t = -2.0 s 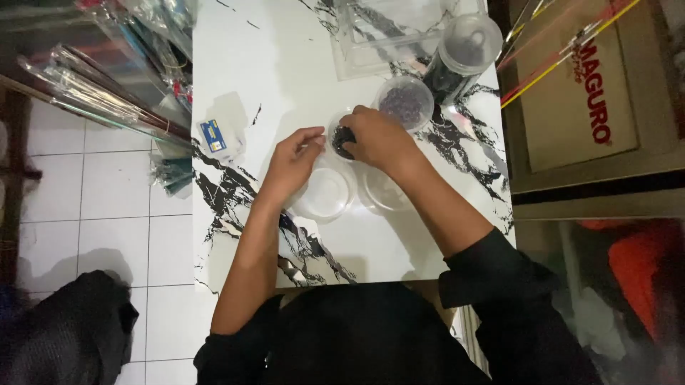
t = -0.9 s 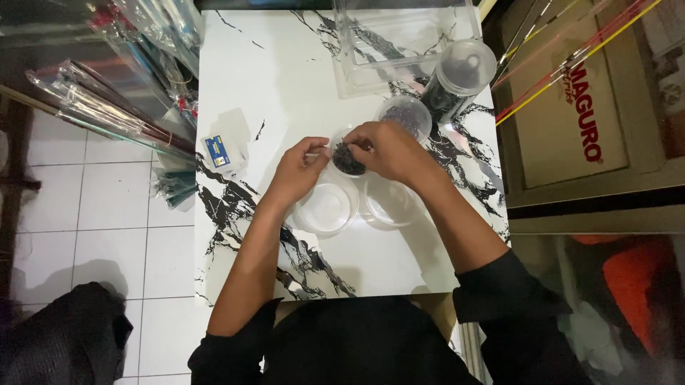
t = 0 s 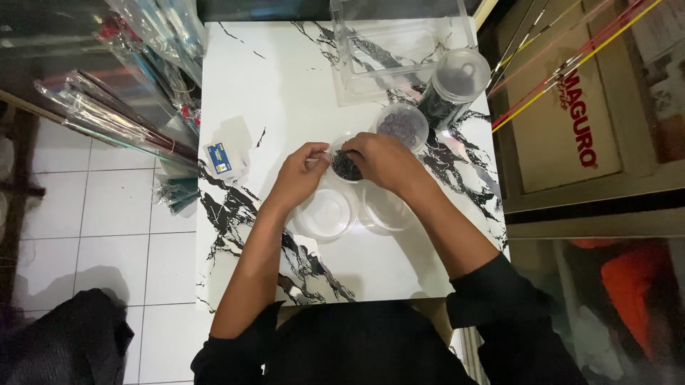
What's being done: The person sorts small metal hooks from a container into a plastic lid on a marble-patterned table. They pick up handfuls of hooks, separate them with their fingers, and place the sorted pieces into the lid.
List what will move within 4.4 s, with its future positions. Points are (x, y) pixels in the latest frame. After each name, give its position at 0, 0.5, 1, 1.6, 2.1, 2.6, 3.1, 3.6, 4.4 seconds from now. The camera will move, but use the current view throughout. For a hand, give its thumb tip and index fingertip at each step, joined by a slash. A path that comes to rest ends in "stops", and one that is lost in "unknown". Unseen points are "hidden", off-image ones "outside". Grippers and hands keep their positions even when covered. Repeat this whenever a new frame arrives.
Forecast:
bunch of small metal hooks: (341, 154) (345, 150) (351, 145) (347, 138) (341, 152) (343, 155) (346, 157) (345, 161) (342, 168)
left hand: (326, 160)/(328, 147) (328, 160)/(329, 146) (327, 155)/(326, 143) (328, 117)/(354, 114) (322, 123)/(349, 105) (323, 126)/(352, 108) (329, 130)/(359, 111) (327, 134)/(359, 115) (328, 142)/(354, 125)
right hand: (351, 157)/(342, 151) (354, 150)/(343, 142) (361, 142)/(352, 132) (353, 130)/(343, 115) (352, 142)/(332, 130) (358, 148)/(346, 134) (354, 151)/(343, 139) (354, 155)/(349, 148) (367, 146)/(361, 130)

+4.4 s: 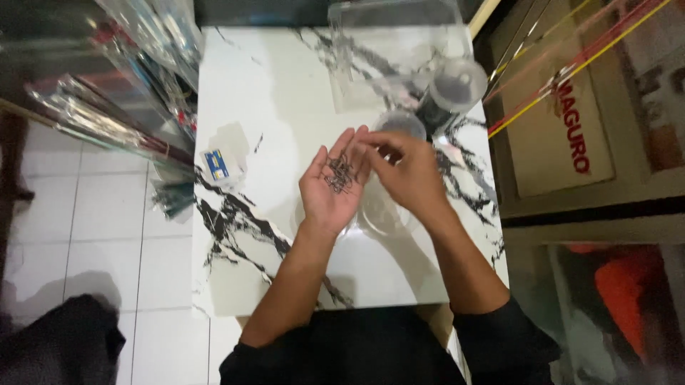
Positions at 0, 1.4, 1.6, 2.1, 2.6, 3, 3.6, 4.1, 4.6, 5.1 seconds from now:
bunch of small metal hooks: (339, 174) (345, 223) (341, 222) (337, 217) stops
single metal hook: hidden hidden hidden hidden hidden hidden hidden (356, 209) (371, 205) (371, 205)
left hand: (325, 148)/(350, 131) (333, 192)/(364, 178) (332, 192)/(360, 177) (320, 191)/(349, 173) (313, 188)/(350, 175) (310, 189)/(351, 174) (309, 192)/(343, 173) stops
right hand: (364, 152)/(359, 137) (360, 215)/(357, 206) (362, 211)/(360, 203) (390, 205)/(389, 195) (347, 209)/(343, 198) (341, 217)/(336, 208) (348, 217)/(345, 215) (362, 211)/(360, 208) (392, 207)/(391, 202) (363, 212)/(364, 207)

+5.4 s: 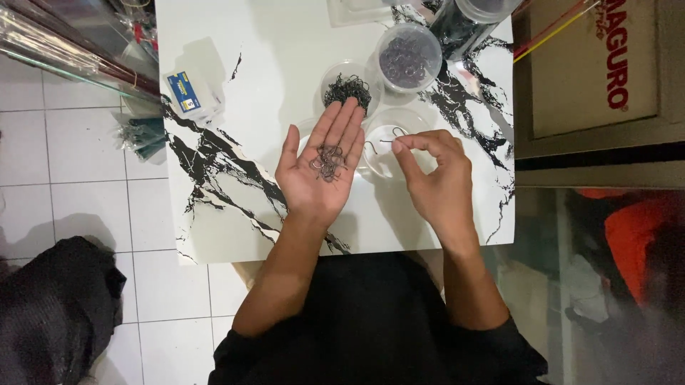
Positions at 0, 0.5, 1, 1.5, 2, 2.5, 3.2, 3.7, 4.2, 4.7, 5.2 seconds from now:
bunch of small metal hooks: (327, 163) (332, 167) (326, 163) (337, 159) (341, 160) (335, 158) (261, 173) (261, 177) (269, 175) (272, 174) (279, 174)
left hand: (292, 127)/(337, 103) (299, 132)/(344, 106) (292, 127)/(335, 103) (302, 125)/(339, 97) (301, 127)/(347, 99) (296, 129)/(339, 99) (209, 154)/(247, 112) (209, 157)/(250, 116) (218, 155)/(260, 115) (226, 155)/(268, 116) (232, 153)/(273, 116)
right hand: (397, 145)/(398, 142) (351, 161)/(349, 153) (395, 147)/(396, 143) (366, 166)/(364, 166) (364, 174)/(364, 160) (362, 165)/(362, 161) (297, 181)/(293, 175) (283, 192)/(277, 190) (290, 184)/(289, 176) (284, 181)/(274, 177) (295, 184)/(288, 160)

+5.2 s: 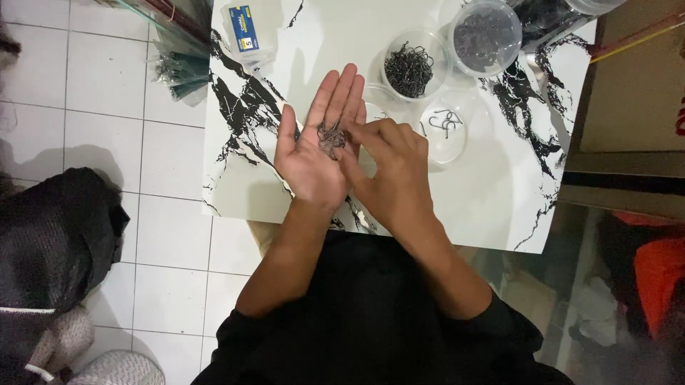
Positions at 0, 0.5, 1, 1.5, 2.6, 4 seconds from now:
bunch of small metal hooks: (331, 139) (335, 140) (356, 140) (384, 139) (398, 137) (390, 132)
left hand: (288, 108)/(336, 75) (295, 104)/(345, 74) (319, 100)/(370, 74) (353, 98)/(403, 76) (371, 91)/(424, 74) (357, 91)/(416, 71)
right hand: (346, 153)/(344, 126) (350, 151)/(349, 141) (387, 143)/(384, 134) (461, 137)/(456, 119) (421, 150)/(421, 127) (410, 149)/(412, 144)

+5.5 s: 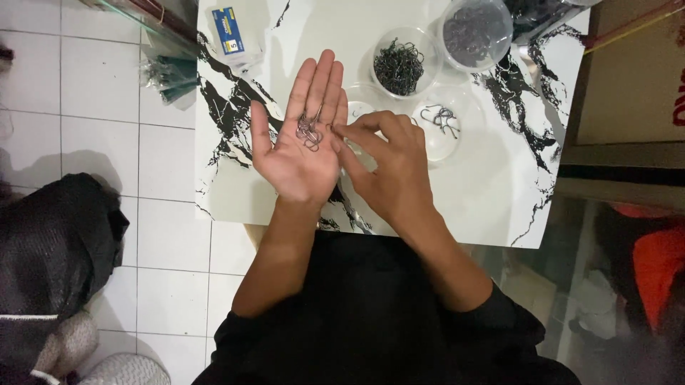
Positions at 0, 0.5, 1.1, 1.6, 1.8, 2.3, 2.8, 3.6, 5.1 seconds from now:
bunch of small metal hooks: (309, 130) (311, 128) (320, 130) (316, 127) (319, 127) (322, 127) (323, 127) (342, 128) (376, 140)
left hand: (256, 103)/(313, 61) (259, 101)/(315, 60) (269, 106)/(323, 65) (258, 101)/(314, 60) (263, 101)/(319, 61) (268, 104)/(324, 62) (268, 100)/(326, 63) (292, 98)/(357, 67) (330, 97)/(400, 74)
right hand: (338, 140)/(336, 129) (368, 132)/(365, 129) (324, 153)/(326, 148) (359, 152)/(360, 151) (358, 147)/(364, 134) (340, 152)/(342, 146) (363, 148)/(366, 134) (389, 138)/(389, 137) (387, 146)/(387, 139)

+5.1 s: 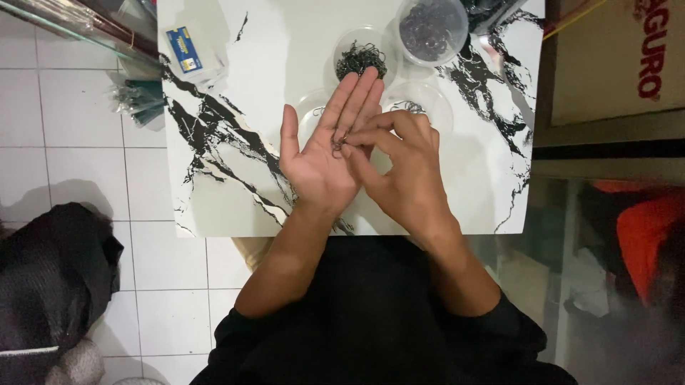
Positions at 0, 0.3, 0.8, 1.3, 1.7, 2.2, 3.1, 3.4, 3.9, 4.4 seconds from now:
bunch of small metal hooks: (339, 144) (324, 144) (301, 145) (297, 144) (295, 144) (292, 148) (287, 148) (288, 147) (312, 142) (365, 132)
left hand: (288, 107)/(355, 77) (266, 111)/(331, 78) (241, 117)/(298, 79) (234, 114)/(295, 76) (234, 118)/(293, 77) (231, 120)/(292, 79) (228, 120)/(285, 78) (228, 119)/(285, 77) (252, 107)/(314, 70) (312, 89)/(377, 59)
right hand: (350, 149)/(348, 143) (338, 146)/(335, 140) (324, 141)/(319, 147) (318, 152)/(313, 141) (312, 148)/(310, 140) (308, 151)/(301, 137) (302, 170)/(290, 155) (304, 168)/(298, 154) (358, 150)/(356, 145) (377, 157)/(379, 142)

